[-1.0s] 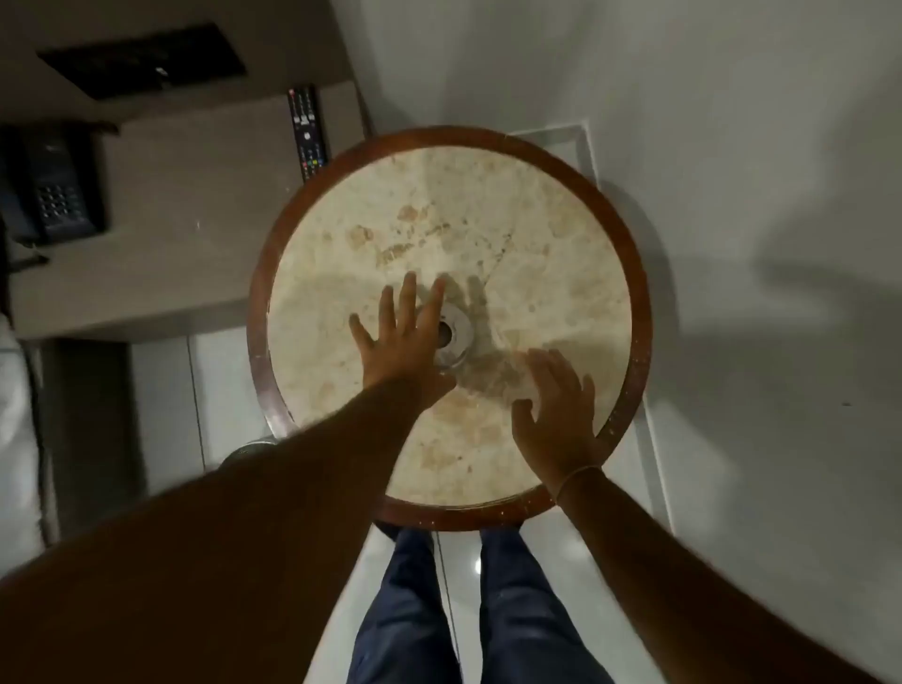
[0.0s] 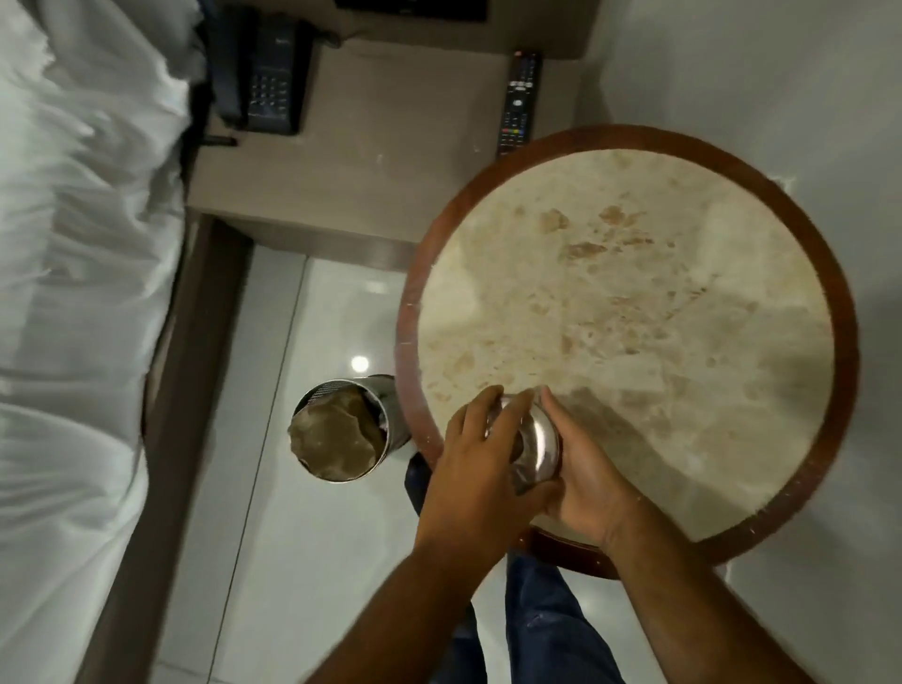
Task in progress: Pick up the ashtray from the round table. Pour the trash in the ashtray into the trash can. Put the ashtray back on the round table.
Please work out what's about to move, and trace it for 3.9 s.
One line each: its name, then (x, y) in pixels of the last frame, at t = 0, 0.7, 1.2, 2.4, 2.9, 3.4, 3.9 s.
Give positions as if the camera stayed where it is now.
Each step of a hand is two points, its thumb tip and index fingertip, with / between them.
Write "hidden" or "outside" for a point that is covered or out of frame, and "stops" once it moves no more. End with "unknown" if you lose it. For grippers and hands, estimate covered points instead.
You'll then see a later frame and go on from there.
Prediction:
steel ashtray lid ring: (520, 443) (210, 594) (173, 630) (177, 578) (256, 448) (577, 399) (623, 358)
steel ashtray bowl: hidden (273, 423) (258, 449) (271, 421) (343, 420) hidden hidden
left hand: (560, 483)/(529, 382) (272, 594)/(189, 552) (222, 619)/(150, 594) (227, 564)/(148, 544) (311, 470)/(243, 388) (617, 445)/(590, 338) (638, 408)/(642, 326)
right hand: (543, 389)/(493, 406) (246, 437)/(264, 398) (232, 473)/(253, 417) (239, 433)/(267, 399) (333, 380)/(327, 393) (623, 373)/(561, 383) (744, 442)/(706, 437)

